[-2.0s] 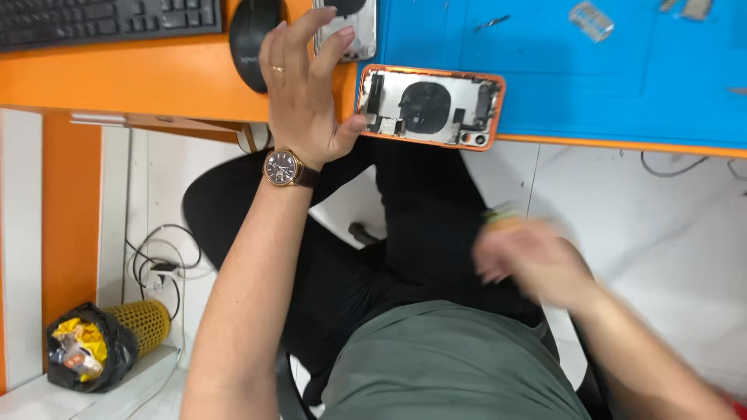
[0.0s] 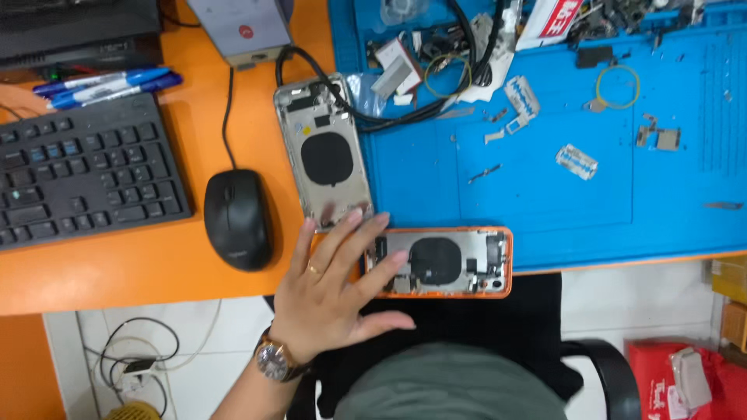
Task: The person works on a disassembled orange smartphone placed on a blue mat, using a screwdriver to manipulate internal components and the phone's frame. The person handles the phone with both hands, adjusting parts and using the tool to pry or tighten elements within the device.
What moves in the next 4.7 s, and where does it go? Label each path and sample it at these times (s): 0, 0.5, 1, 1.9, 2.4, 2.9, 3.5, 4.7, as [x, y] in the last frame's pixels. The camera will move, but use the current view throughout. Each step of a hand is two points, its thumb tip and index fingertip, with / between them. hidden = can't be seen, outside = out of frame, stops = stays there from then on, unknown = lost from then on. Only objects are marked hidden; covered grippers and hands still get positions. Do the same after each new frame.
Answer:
blue precision screwdriver: hidden hidden [628, 208] [272, 100] [528, 145] [514, 160] [517, 158] [557, 303]
left hand: [419, 334]/[406, 256] [414, 330]/[385, 256] [410, 325]/[399, 269] [251, 239]/[239, 222] [390, 310]/[385, 280] [427, 309]/[414, 270] [429, 302]/[412, 264] [425, 315]/[353, 264]

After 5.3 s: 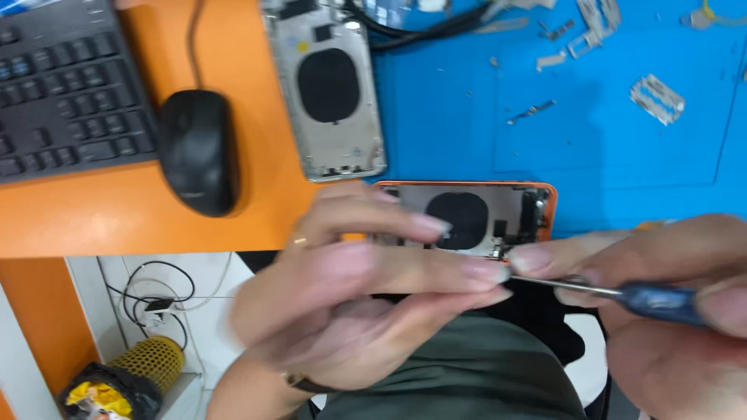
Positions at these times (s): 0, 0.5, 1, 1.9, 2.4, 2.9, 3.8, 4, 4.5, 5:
orange smartphone housing: [465, 218] [465, 218] [465, 218] [465, 218] [449, 217] [448, 215] [447, 222] [449, 221] [447, 223] [444, 224]
blue precision screwdriver: [659, 300] [654, 329] [621, 328] [632, 298] [620, 201] [618, 197] [614, 228] [569, 199] [549, 186] [542, 189]
left hand: [478, 301]/[452, 264] [452, 300]/[481, 289] [483, 325]/[499, 291] [511, 318]/[497, 309] [507, 267]/[505, 252] [512, 271]/[506, 248] [511, 265]/[504, 254] [507, 264]/[507, 255] [504, 259]/[511, 252] [499, 260]/[511, 252]
right hand: [676, 310]/[624, 288] [715, 361]/[658, 326] [573, 389]/[616, 305] [658, 334]/[654, 275] [600, 207]/[613, 187] [597, 199]/[605, 182] [581, 258]/[563, 181] [563, 250]/[560, 198] [532, 223]/[593, 189] [531, 216]/[595, 194]

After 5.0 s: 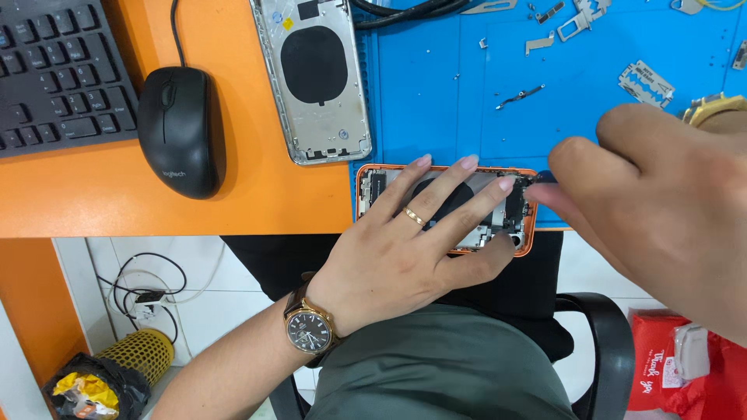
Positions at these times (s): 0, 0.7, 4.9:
orange smartphone housing: [446, 210] [447, 209] [498, 229]
left hand: [501, 247]/[514, 237] [503, 253]/[511, 239] [496, 312]/[389, 190]
right hand: [533, 205]/[599, 182] [579, 266]/[566, 189] unknown

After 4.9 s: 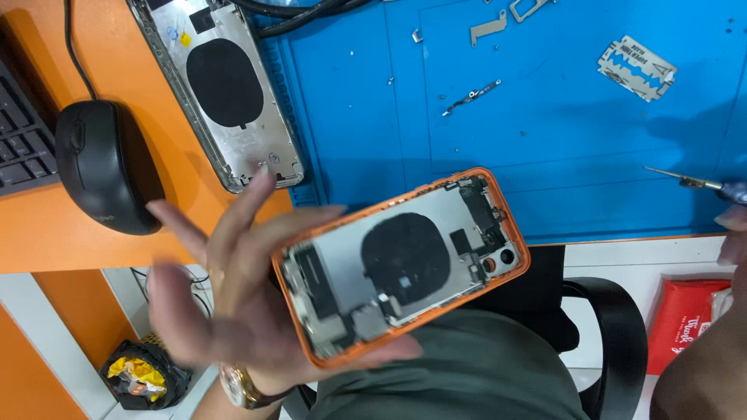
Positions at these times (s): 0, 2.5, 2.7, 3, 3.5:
orange smartphone housing: [402, 264] [295, 278] [311, 292] [285, 279] [287, 280]
gold precision screwdriver: hidden outside [691, 190] [651, 159] [645, 148]
left hand: [426, 345]/[174, 271] [187, 274]/[362, 191] [305, 209]/[388, 189] [331, 230]/[336, 175] [339, 233]/[329, 175]

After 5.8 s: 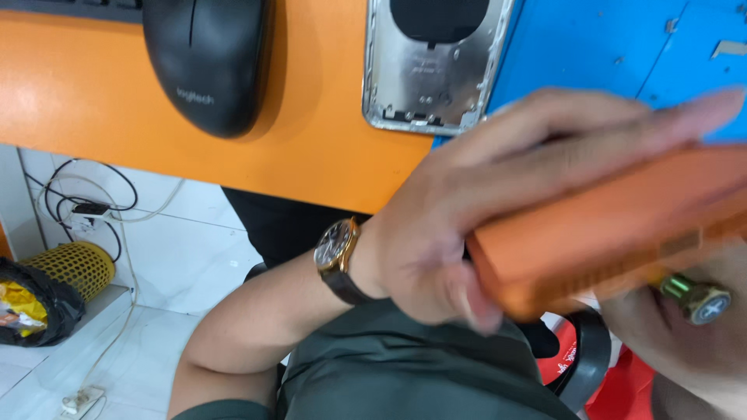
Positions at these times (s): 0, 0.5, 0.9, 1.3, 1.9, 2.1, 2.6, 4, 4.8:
orange smartphone housing: [613, 228] [632, 207] [653, 199] [651, 200] [659, 196] [648, 190] [658, 173] [660, 190] [513, 152]
gold precision screwdriver: [689, 294] [632, 219] [661, 208] [662, 217] [676, 199] [675, 190] [636, 219] [660, 211] [705, 298]
left hand: [406, 226]/[628, 88] [464, 206]/[664, 84] [445, 200]/[663, 82] [420, 208]/[648, 90] [399, 185]/[640, 79] [392, 175]/[634, 72] [389, 181]/[652, 68] [357, 174]/[617, 61] [325, 179]/[610, 51]
right hand: [582, 239]/[600, 276] [583, 213]/[668, 276] [606, 212]/[552, 188] [647, 242]/[702, 229] [652, 247]/[702, 222] [657, 233]/[686, 225] [610, 241]/[667, 247] [600, 235]/[667, 244] [696, 322]/[645, 248]

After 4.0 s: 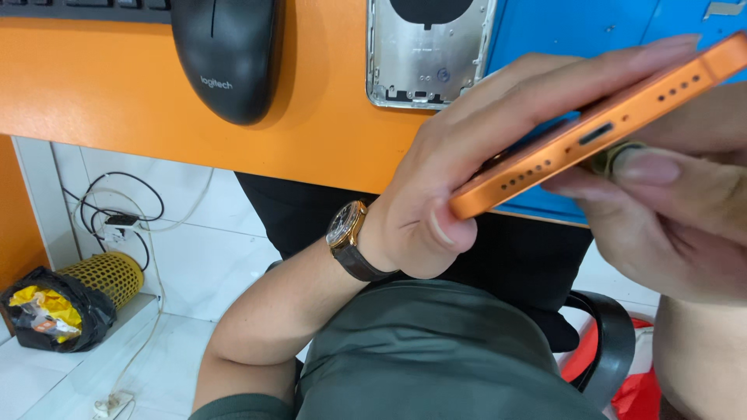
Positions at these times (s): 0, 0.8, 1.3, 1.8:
orange smartphone housing: [596, 132] [464, 106] [517, 324] [541, 313]
gold precision screwdriver: [613, 161] [675, 249] [668, 291] [730, 184]
left hand: [335, 137]/[558, 26] [302, 134]/[544, 15] outside/[586, 232] [494, 322]/[504, 317]
right hand: [569, 194]/[613, 184] [662, 268]/[621, 210] [601, 288]/[583, 287] [642, 183]/[626, 168]

